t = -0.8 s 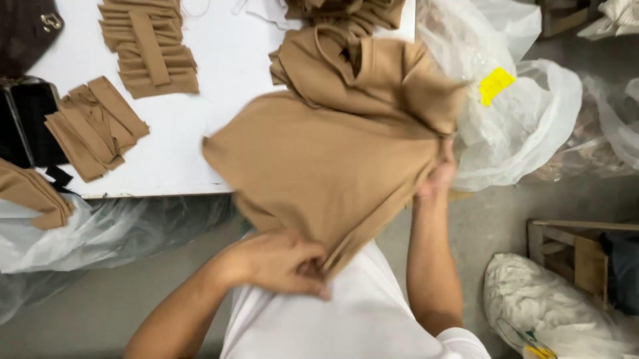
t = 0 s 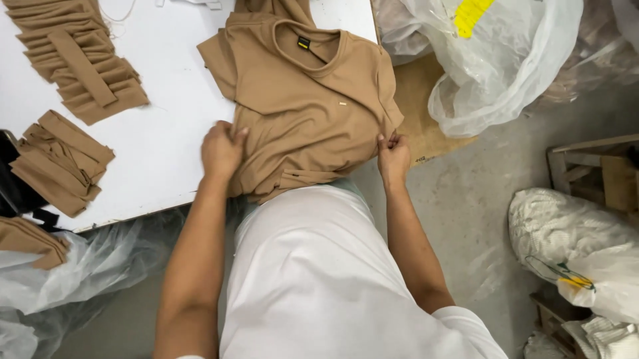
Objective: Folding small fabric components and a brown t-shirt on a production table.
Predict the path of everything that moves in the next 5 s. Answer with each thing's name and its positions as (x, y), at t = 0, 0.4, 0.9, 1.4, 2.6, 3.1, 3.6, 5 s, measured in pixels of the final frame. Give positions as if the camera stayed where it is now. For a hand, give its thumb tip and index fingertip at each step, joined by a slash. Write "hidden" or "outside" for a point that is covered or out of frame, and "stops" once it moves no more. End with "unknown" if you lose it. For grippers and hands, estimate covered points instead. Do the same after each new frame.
brown t-shirt: (305, 115) (347, 169) (312, 104) (286, 128) (278, 139) (281, 134) (285, 130) outside
left hand: (244, 132)/(226, 129) (178, 148)/(175, 158) (116, 128)/(86, 133) (203, 191)/(194, 185) (152, 187)/(143, 190) (182, 158)/(151, 157) (187, 183)/(185, 191) outside
right hand: (381, 136)/(390, 139) (510, 159)/(488, 138) (551, 10)/(551, 21) (387, 131)/(398, 125) (396, 96)/(403, 90) (358, 97)/(370, 61) (361, 127)/(373, 91) outside

